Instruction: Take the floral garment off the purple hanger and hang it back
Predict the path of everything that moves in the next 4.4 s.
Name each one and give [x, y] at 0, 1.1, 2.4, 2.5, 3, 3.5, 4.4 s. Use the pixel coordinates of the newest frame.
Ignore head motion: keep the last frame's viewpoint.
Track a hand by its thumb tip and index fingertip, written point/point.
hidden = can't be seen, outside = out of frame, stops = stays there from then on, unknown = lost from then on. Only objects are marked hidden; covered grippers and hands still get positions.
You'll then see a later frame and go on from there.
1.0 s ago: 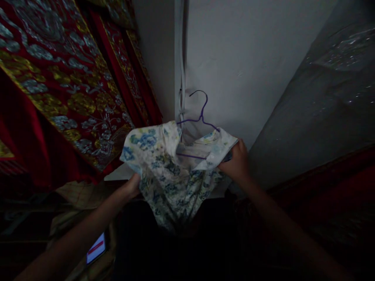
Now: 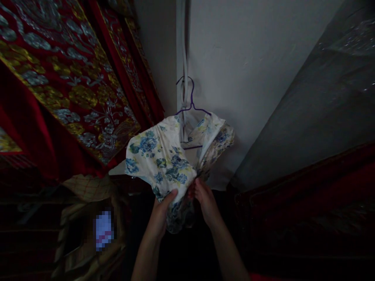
white and blue floral garment: [177, 165] [188, 162] [185, 159] [181, 156] [187, 169] [195, 186] [186, 178]
left hand: [176, 189]/[171, 180] [192, 191]/[193, 195] [188, 123]/[186, 127] [172, 118]/[171, 121] [149, 169]/[150, 170] [191, 179]/[194, 180] [158, 178]/[160, 181]
right hand: [195, 179]/[190, 189] [194, 166]/[192, 173] [191, 137]/[191, 145] [191, 143]/[191, 152] [205, 178]/[202, 188] [205, 180]/[192, 178] [208, 142]/[209, 146]

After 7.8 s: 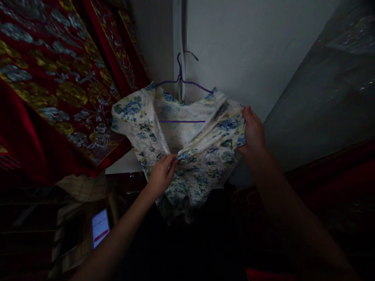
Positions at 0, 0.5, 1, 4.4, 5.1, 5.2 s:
white and blue floral garment: [180, 150] [189, 159] [183, 155] [201, 202] [180, 172] [177, 174]
purple wire hanger: [180, 95] [181, 121] stops
left hand: [176, 162]/[179, 160] [191, 183]/[187, 182] [196, 157]/[182, 153] [190, 196]/[198, 192] [157, 166]/[156, 164] [153, 163]/[151, 167]
right hand: [245, 106]/[236, 111] [227, 171]/[237, 166] [191, 186]/[193, 193] [193, 163]/[202, 173] [203, 138]/[195, 129] [199, 141]/[191, 138]

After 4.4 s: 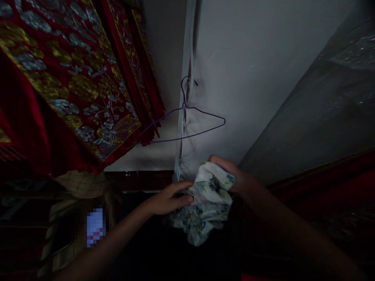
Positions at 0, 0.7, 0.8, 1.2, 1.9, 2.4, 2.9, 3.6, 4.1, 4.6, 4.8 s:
white and blue floral garment: [206, 203] [183, 172] [179, 174] [186, 171] [183, 170] [198, 160] [189, 161] [189, 157] [150, 214] [198, 163] [192, 159]
purple wire hanger: [185, 121] [185, 121] [185, 121] [185, 121] [197, 122] [193, 112] [189, 113] [168, 108] hidden [224, 106] [205, 104]
left hand: [194, 196]/[202, 193] [160, 165]/[159, 163] [157, 162]/[154, 165] [150, 162]/[150, 167] [168, 121]/[169, 118] [147, 114]/[152, 114] [155, 108]/[156, 112] [163, 102]/[159, 110] [205, 122]/[215, 145] [149, 139]/[160, 148] [156, 149]/[161, 151]
right hand: [200, 164]/[208, 174] [207, 140]/[199, 131] [203, 142]/[195, 139] [211, 139]/[211, 144] [220, 146]/[214, 129] [233, 119]/[227, 129] [244, 121]/[230, 131] [221, 118]/[213, 124] [202, 146]/[196, 145] [255, 118]/[250, 125] [241, 118]/[239, 124]

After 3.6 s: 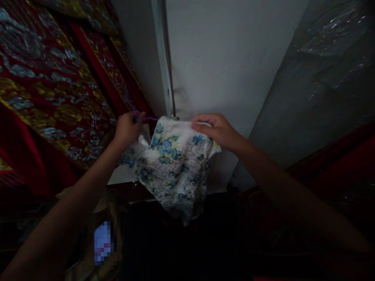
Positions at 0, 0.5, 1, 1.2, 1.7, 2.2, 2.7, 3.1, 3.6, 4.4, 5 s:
white and blue floral garment: [175, 162] [135, 221] [186, 167] [180, 164] [164, 169] [167, 170] [184, 162] [177, 164] [168, 159] [180, 203] [185, 186]
purple wire hanger: [146, 121] [126, 175] [188, 114] [171, 116] [168, 132] stops
left hand: [147, 114]/[145, 122] [171, 131]/[190, 149] [137, 151]/[151, 156] [145, 158]/[152, 159] [154, 180]/[155, 175] [160, 187]/[144, 177] [188, 193]/[190, 197] [179, 159]/[178, 145] [134, 140]/[138, 140] [175, 187]/[179, 187] [172, 209]/[169, 212]
right hand: [192, 124]/[190, 129] [185, 150]/[182, 149] [233, 117]/[230, 124] [218, 119]/[219, 125] [202, 173]/[199, 175] [182, 186]/[184, 200] [189, 156]/[190, 165] [182, 135]/[182, 145] [176, 163]/[178, 173] [190, 174]/[176, 184] [186, 155]/[177, 145]

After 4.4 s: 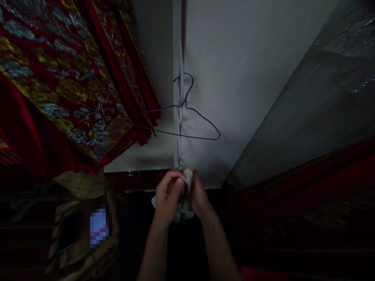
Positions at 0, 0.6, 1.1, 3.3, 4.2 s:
white and blue floral garment: [184, 195] [189, 179] [175, 176] [198, 151] [166, 185]
purple wire hanger: [180, 119] [180, 119] [180, 119] [196, 95] [144, 142]
left hand: [181, 179]/[184, 179] [173, 201]/[170, 203] [143, 172]/[146, 173] [165, 104]/[165, 98] [142, 122]/[139, 120]
right hand: [196, 167]/[180, 177] [194, 147]/[185, 136] [202, 138]/[205, 145] unknown

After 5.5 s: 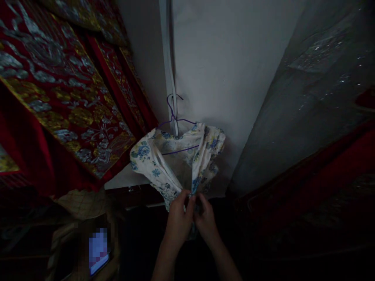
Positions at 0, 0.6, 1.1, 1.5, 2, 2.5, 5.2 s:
white and blue floral garment: [179, 168] [179, 166] [184, 167] [183, 166] [181, 167] [188, 164] [195, 212]
left hand: [195, 195]/[197, 199] [188, 192]/[190, 190] [187, 200]/[191, 181] [193, 194]/[191, 193] [191, 195]/[190, 203] [170, 126]/[169, 130] unknown
right hand: [188, 203]/[189, 199] [190, 202]/[190, 207] [195, 203]/[199, 210] [194, 202]/[197, 209] [193, 202]/[195, 208] [187, 193]/[190, 199] [193, 210]/[197, 208]

